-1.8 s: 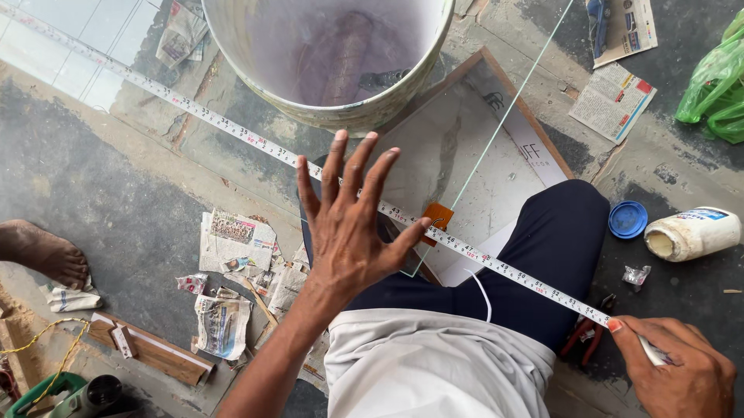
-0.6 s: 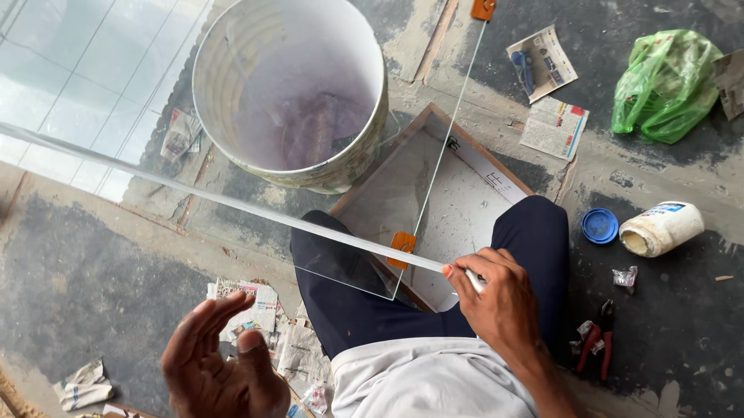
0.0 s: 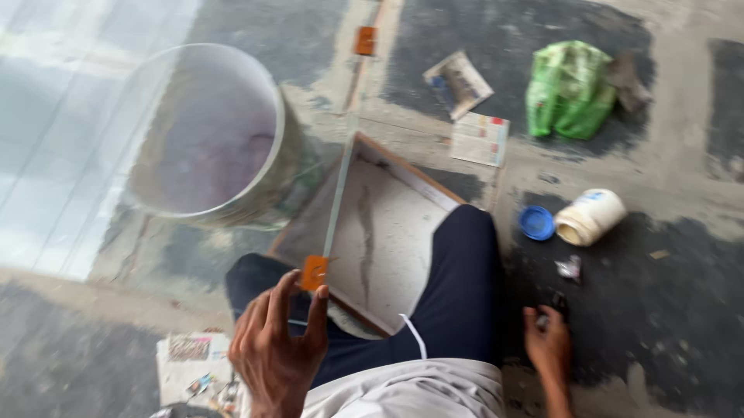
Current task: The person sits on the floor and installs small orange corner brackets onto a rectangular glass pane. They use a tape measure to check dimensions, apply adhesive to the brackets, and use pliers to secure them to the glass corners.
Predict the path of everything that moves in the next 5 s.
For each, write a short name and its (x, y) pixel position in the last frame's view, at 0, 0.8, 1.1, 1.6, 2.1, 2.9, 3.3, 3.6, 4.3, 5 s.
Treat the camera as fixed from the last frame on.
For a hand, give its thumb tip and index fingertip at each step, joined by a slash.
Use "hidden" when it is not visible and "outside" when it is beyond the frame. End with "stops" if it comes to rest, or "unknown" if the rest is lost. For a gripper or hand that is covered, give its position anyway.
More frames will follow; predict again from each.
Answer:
white tape measure: (543, 322) (518, 358) (518, 358) (518, 358) hidden hidden hidden hidden hidden hidden
small orange bracket: (313, 273) (258, 297) (276, 291) (388, 309) (409, 321) (398, 318) (394, 310) (418, 324) (409, 342) (406, 330)
left hand: (317, 290)/(292, 275) (271, 309)/(283, 306) (288, 305)/(289, 304) (378, 325)/(382, 317) (418, 328)/(408, 315) (398, 328)/(394, 319) (393, 320)/(390, 309) (408, 332)/(407, 315) (398, 328)/(417, 326) (392, 323)/(406, 321)
right hand: (531, 303)/(537, 290) (543, 244)/(567, 233) (548, 240)/(573, 230) (554, 254)/(570, 247) (478, 328)/(476, 305) (430, 341)/(424, 308) (429, 344)/(419, 316) (457, 341)/(444, 321) (441, 350)/(421, 317) (454, 359)/(439, 339)

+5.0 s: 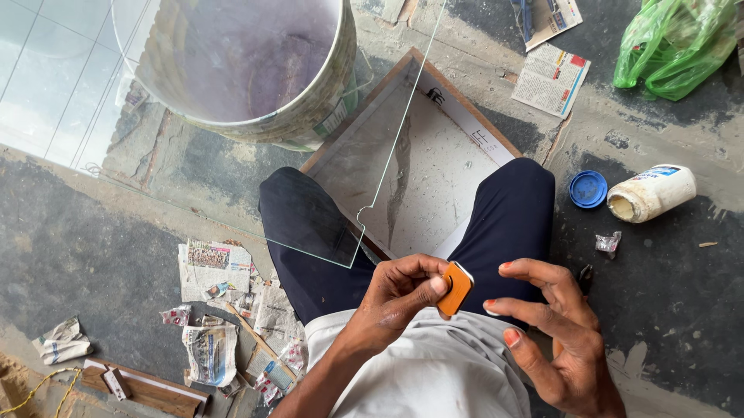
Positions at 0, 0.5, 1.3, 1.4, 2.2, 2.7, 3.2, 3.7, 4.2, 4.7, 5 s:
small orange bracket: (455, 289) (455, 293) (453, 289) (455, 290) (452, 284) (449, 281) (448, 275) (450, 274) (442, 274) (442, 269) (444, 266)
left hand: (443, 281)/(456, 280) (447, 291)/(455, 289) (445, 287)/(450, 288) (447, 287)/(453, 288) (450, 293)/(445, 287) (448, 287)/(443, 285) (445, 281)/(445, 277) (446, 282)/(445, 276) (440, 270)/(444, 273) (439, 267)/(443, 272) (438, 264)/(445, 269)
right hand: (509, 331)/(493, 307) (491, 343)/(476, 272) (494, 333)/(480, 294) (500, 336)/(482, 306) (492, 316)/(488, 262) (480, 308)/(474, 256) (505, 309)/(485, 287) (496, 314)/(471, 286) (527, 351)/(499, 272) (509, 346)/(474, 260) (499, 337)/(471, 260)

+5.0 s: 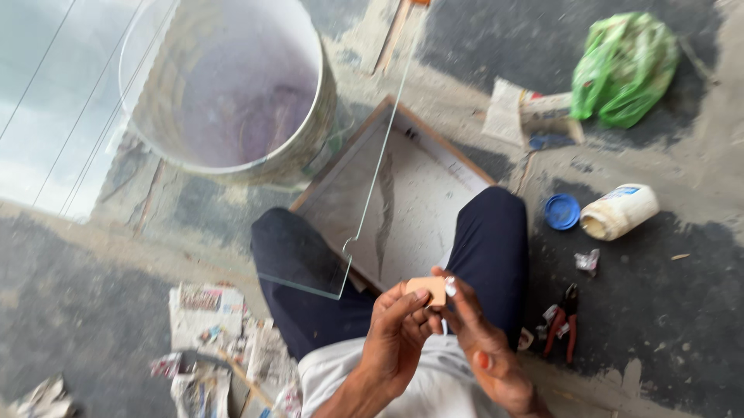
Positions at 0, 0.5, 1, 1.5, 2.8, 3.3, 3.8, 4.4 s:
small orange bracket: (427, 291) (421, 277) (439, 306) (445, 310) (437, 299) (431, 290) (381, 315) (369, 319)
left hand: (421, 290)/(429, 294) (419, 278)/(417, 280) (443, 314)/(411, 323) (444, 311)/(418, 333) (443, 309)/(425, 303) (427, 288)/(433, 286) (381, 316)/(377, 304) (370, 319)/(363, 312)
right hand: (482, 355)/(451, 284) (512, 357)/(465, 297) (499, 382)/(476, 279) (494, 377)/(466, 291) (499, 359)/(480, 294) (475, 320)/(485, 259) (604, 246)/(588, 238) (609, 223)/(580, 240)

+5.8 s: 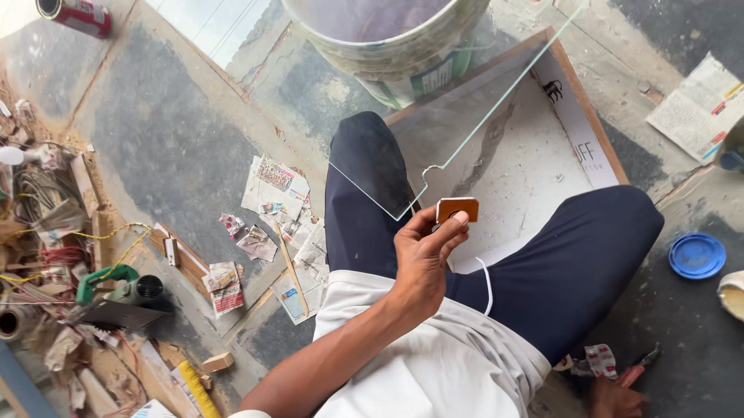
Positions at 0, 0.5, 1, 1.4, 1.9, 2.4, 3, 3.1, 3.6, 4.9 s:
small orange bracket: (457, 210) (457, 185) (454, 179) (454, 173) (447, 174) (458, 178) (459, 190) (497, 215) (516, 240) (531, 220)
red-handled pliers: (635, 372) (690, 387) (715, 346) (507, 240) (465, 212) (464, 209) (533, 193) (574, 224) (606, 300) (532, 301)
left hand: (461, 216)/(457, 207) (460, 194)/(458, 192) (456, 186)/(453, 191) (447, 184)/(446, 188) (430, 199)/(440, 186) (395, 199)/(378, 177) (408, 267)/(401, 261) (438, 283)/(430, 272) (503, 237)/(509, 229) (528, 224)/(526, 223)
right hand: (604, 350)/(643, 368) (685, 364)/(663, 355) (664, 342)/(694, 318) (481, 231)/(480, 241) (449, 208)/(451, 220) (450, 206)/(450, 216) (474, 189)/(502, 189) (506, 212)/(534, 214) (545, 283)/(559, 279) (517, 331)/(535, 302)

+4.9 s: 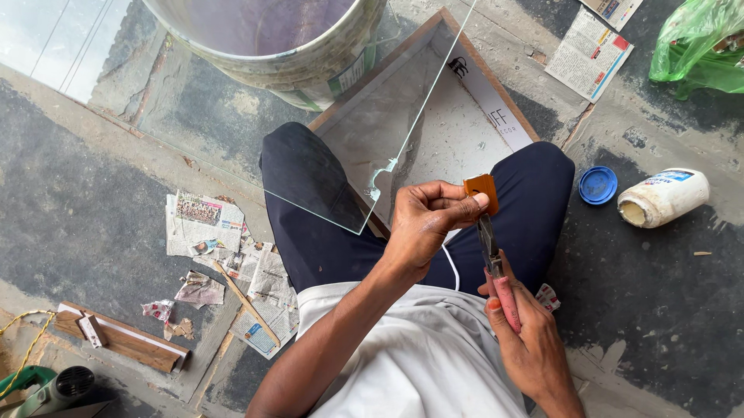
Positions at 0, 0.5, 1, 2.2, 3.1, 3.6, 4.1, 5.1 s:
small orange bracket: (480, 194) (482, 196) (482, 199) (487, 205) (482, 206) (464, 197) (461, 204) (462, 206)
red-handled pliers: (494, 264) (495, 269) (495, 272) (494, 278) (492, 276) (507, 284) (504, 283) (490, 282)
left hand: (480, 198)/(475, 197) (481, 199)/(476, 200) (481, 201)/(476, 203) (476, 214)/(480, 213) (475, 215)/(474, 213) (460, 205)/(462, 197) (458, 214)/(461, 202) (464, 208)/(459, 215)
right hand: (491, 295)/(496, 263) (486, 295)/(486, 280) (485, 294)/(495, 263) (488, 306)/(485, 283) (485, 299)/(491, 272) (500, 309)/(502, 279) (498, 308)/(502, 274) (485, 302)/(501, 266)

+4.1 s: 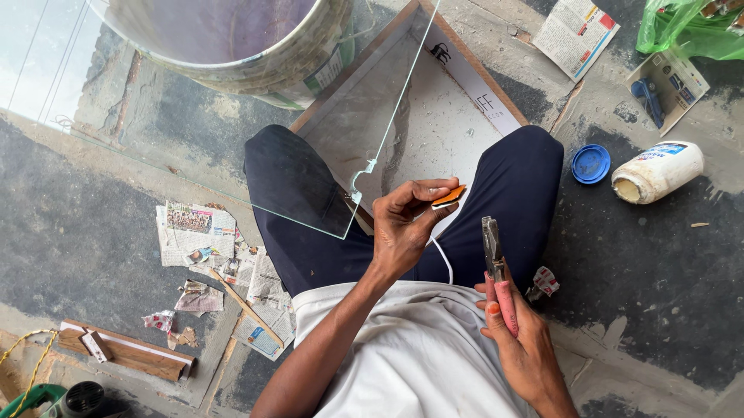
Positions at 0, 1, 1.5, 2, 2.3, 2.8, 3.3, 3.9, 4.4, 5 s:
small orange bracket: (449, 197) (450, 199) (457, 200) (462, 203) (465, 212) (456, 238) (464, 223) (397, 184) (391, 178) (392, 176)
red-handled pliers: (498, 273) (483, 273) (480, 272) (482, 273) (512, 271) (515, 266) (519, 265) (502, 250) (497, 252) (434, 208)
left hand: (447, 207)/(448, 196) (451, 202)/(448, 208) (459, 206)/(457, 204) (465, 210)/(461, 202) (460, 222)/(465, 208) (450, 238)/(437, 225) (457, 229)/(438, 189) (394, 191)/(389, 195) (391, 184)/(387, 193) (388, 185)/(384, 197)
right hand: (492, 299)/(496, 263) (478, 294)/(494, 256) (476, 296)/(490, 258) (479, 296)/(492, 260) (506, 297)/(491, 273) (511, 288)/(494, 267) (514, 289)/(498, 269) (496, 275)/(485, 255) (489, 275)/(482, 251) (420, 235)/(425, 213)

